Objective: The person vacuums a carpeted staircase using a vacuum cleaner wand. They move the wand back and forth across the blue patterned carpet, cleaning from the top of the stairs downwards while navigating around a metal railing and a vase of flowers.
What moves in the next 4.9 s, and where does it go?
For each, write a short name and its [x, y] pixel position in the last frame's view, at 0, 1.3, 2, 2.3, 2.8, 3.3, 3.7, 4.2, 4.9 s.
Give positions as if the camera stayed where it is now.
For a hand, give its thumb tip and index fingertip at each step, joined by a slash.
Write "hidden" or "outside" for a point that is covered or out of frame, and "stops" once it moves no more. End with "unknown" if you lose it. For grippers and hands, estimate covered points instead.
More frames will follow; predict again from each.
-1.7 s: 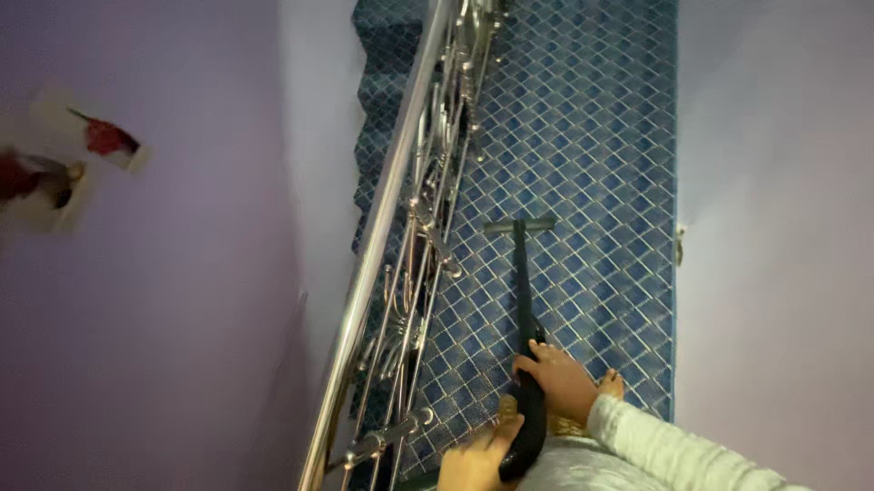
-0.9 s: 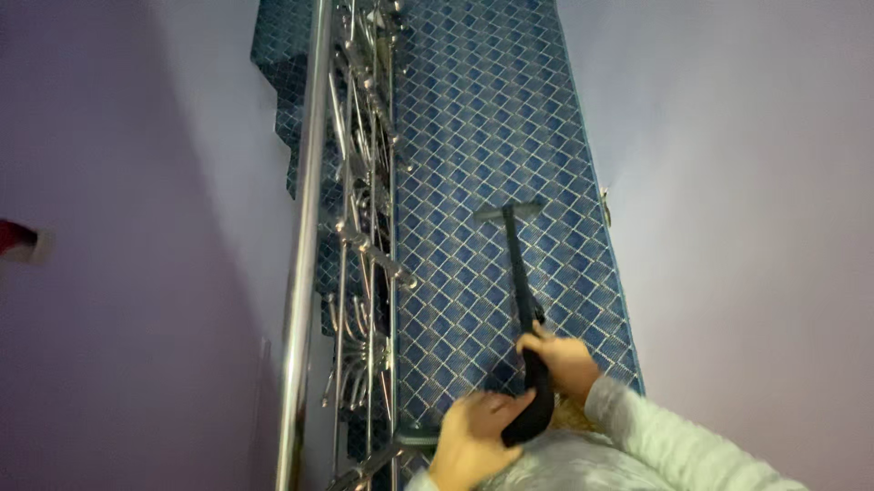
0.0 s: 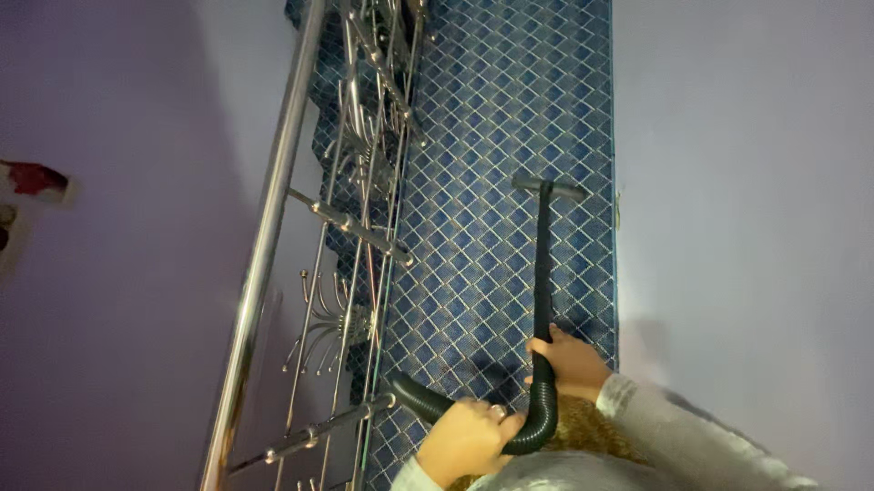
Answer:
black vacuum wand with hose: [542, 293] [419, 393] [406, 451] [432, 490] outside outside outside outside outside
left hand: [506, 459]/[521, 415] outside outside outside outside outside outside outside outside
right hand: [528, 382]/[528, 351] [435, 455]/[423, 440] outside outside outside outside outside outside outside

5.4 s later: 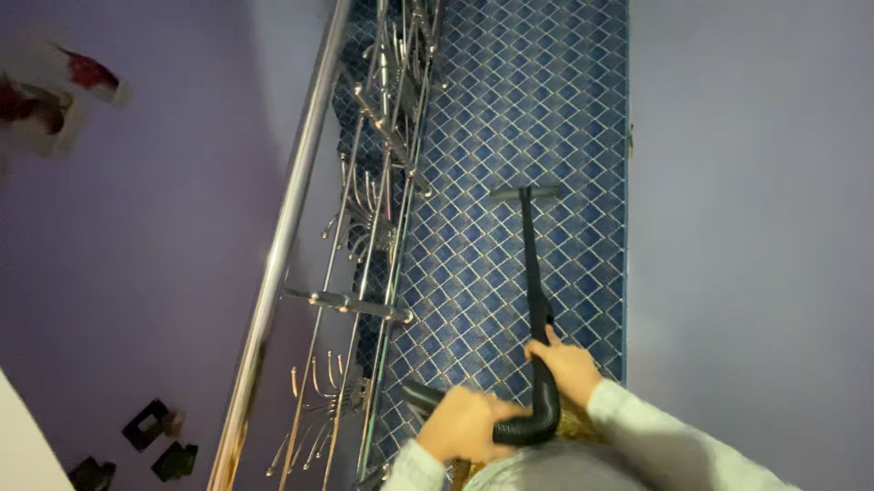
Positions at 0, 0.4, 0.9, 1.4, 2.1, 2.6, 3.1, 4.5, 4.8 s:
black vacuum wand with hose: [537, 297] [570, 305] [533, 361] [509, 418] [521, 429] [482, 445] [409, 485] outside outside
left hand: [516, 447]/[523, 414] [531, 453]/[543, 419] outside/[500, 475] outside outside outside outside outside outside
right hand: [543, 359]/[531, 355] [565, 367]/[552, 361] [514, 428]/[523, 405] [507, 474]/[505, 448] [518, 478]/[510, 462] outside/[475, 482] outside outside outside

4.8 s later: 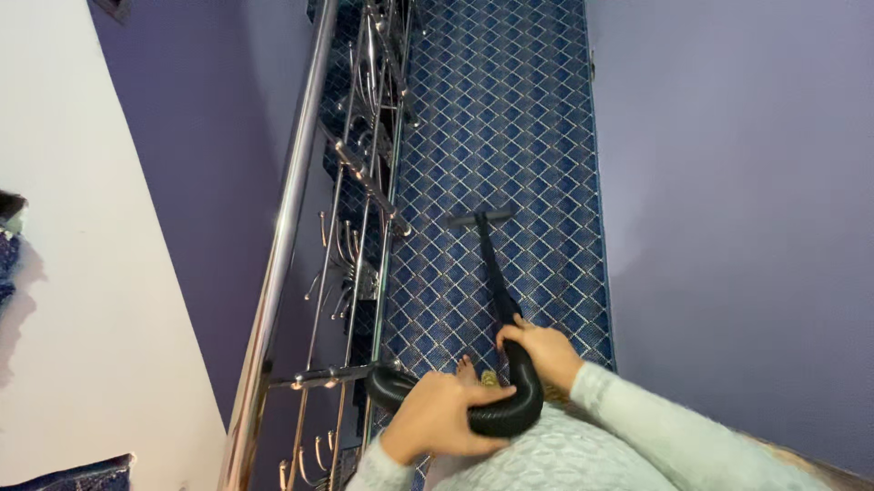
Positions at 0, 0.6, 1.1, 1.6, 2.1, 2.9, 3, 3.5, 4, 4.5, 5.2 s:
black vacuum wand with hose: [503, 300] [567, 326] [571, 333] [511, 378] [447, 411] [404, 440] [401, 441] [409, 438] [400, 471] [421, 485] [488, 482]
left hand: [504, 449]/[510, 397] [585, 490]/[581, 428] outside/[593, 442] outside outside outside outside outside outside outside outside
right hand: [516, 348]/[502, 345] [571, 377]/[557, 370] [574, 383]/[560, 376] [509, 432]/[502, 420] [467, 456]/[455, 447] [430, 474]/[418, 469] [432, 473]/[416, 468] [437, 469]/[419, 461] outside outside outside

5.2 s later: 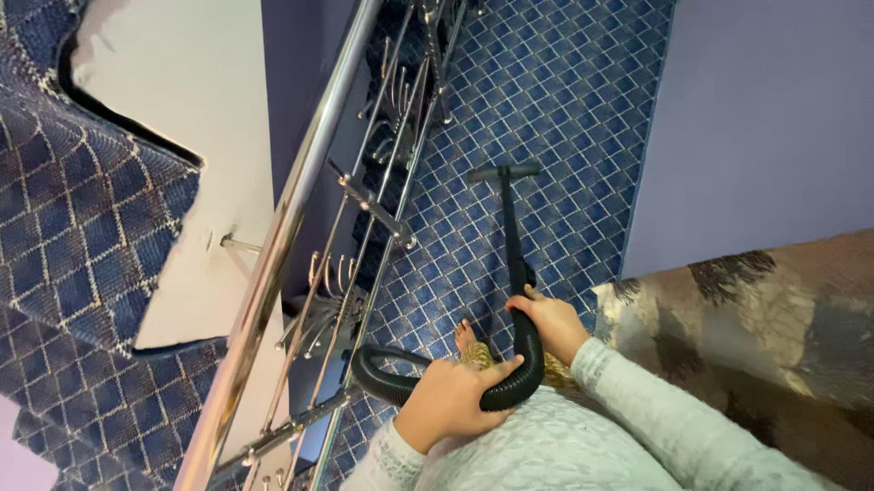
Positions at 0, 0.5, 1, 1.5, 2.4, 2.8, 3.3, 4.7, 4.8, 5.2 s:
black vacuum wand with hose: [516, 266] [523, 302] [483, 346] [460, 410] outside outside outside outside outside outside
left hand: [511, 414]/[520, 362] [523, 481]/[528, 418] outside/[462, 466] outside outside outside outside outside outside outside
right hand: [525, 323]/[511, 305] [534, 363]/[521, 351] [497, 401]/[481, 386] [473, 464]/[457, 440] outside outside outside outside outside outside

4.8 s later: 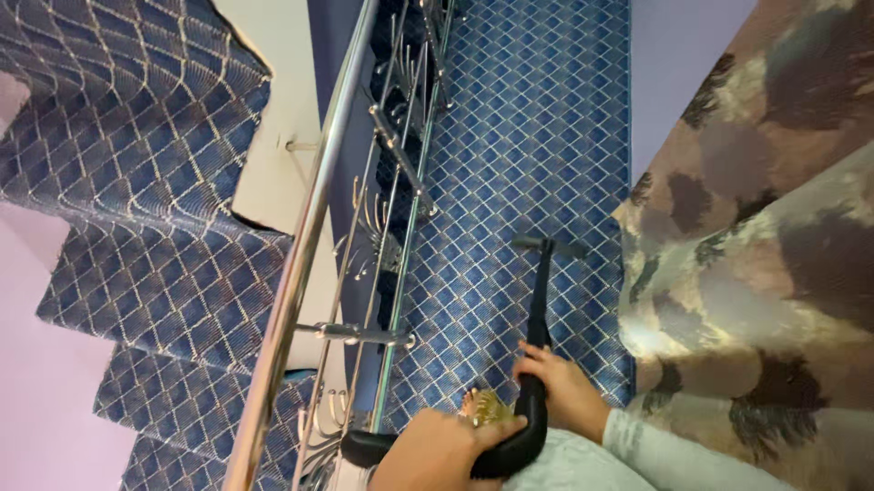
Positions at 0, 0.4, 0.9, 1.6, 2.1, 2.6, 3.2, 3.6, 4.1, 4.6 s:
black vacuum wand with hose: [537, 325] [473, 346] [429, 364] [433, 374] [469, 425] [456, 462] [408, 449] [411, 448] [427, 450] [476, 479]
left hand: [497, 476]/[519, 424] outside/[448, 443] outside/[412, 473] outside/[422, 486] outside outside outside outside outside outside
right hand: [529, 392]/[521, 377] [476, 408]/[466, 399] [430, 437]/[419, 429] [433, 452]/[429, 440] outside outside outside outside outside outside

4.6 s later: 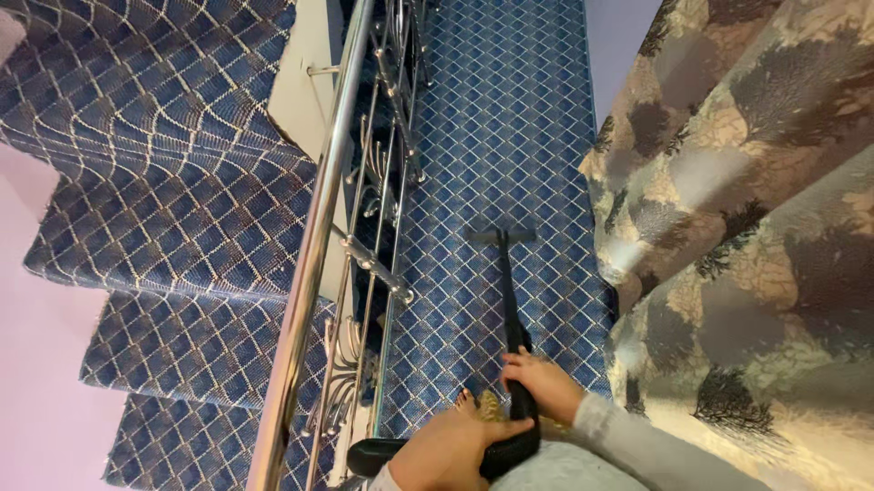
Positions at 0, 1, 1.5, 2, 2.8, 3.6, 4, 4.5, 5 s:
black vacuum wand with hose: [513, 325] [601, 346] [566, 407] [505, 485] outside outside outside outside outside
left hand: [485, 477]/[529, 424] outside/[639, 453] outside outside outside outside outside outside outside
right hand: [515, 387]/[509, 382] [598, 413]/[591, 408] [556, 473]/[547, 471] outside outside outside outside outside outside

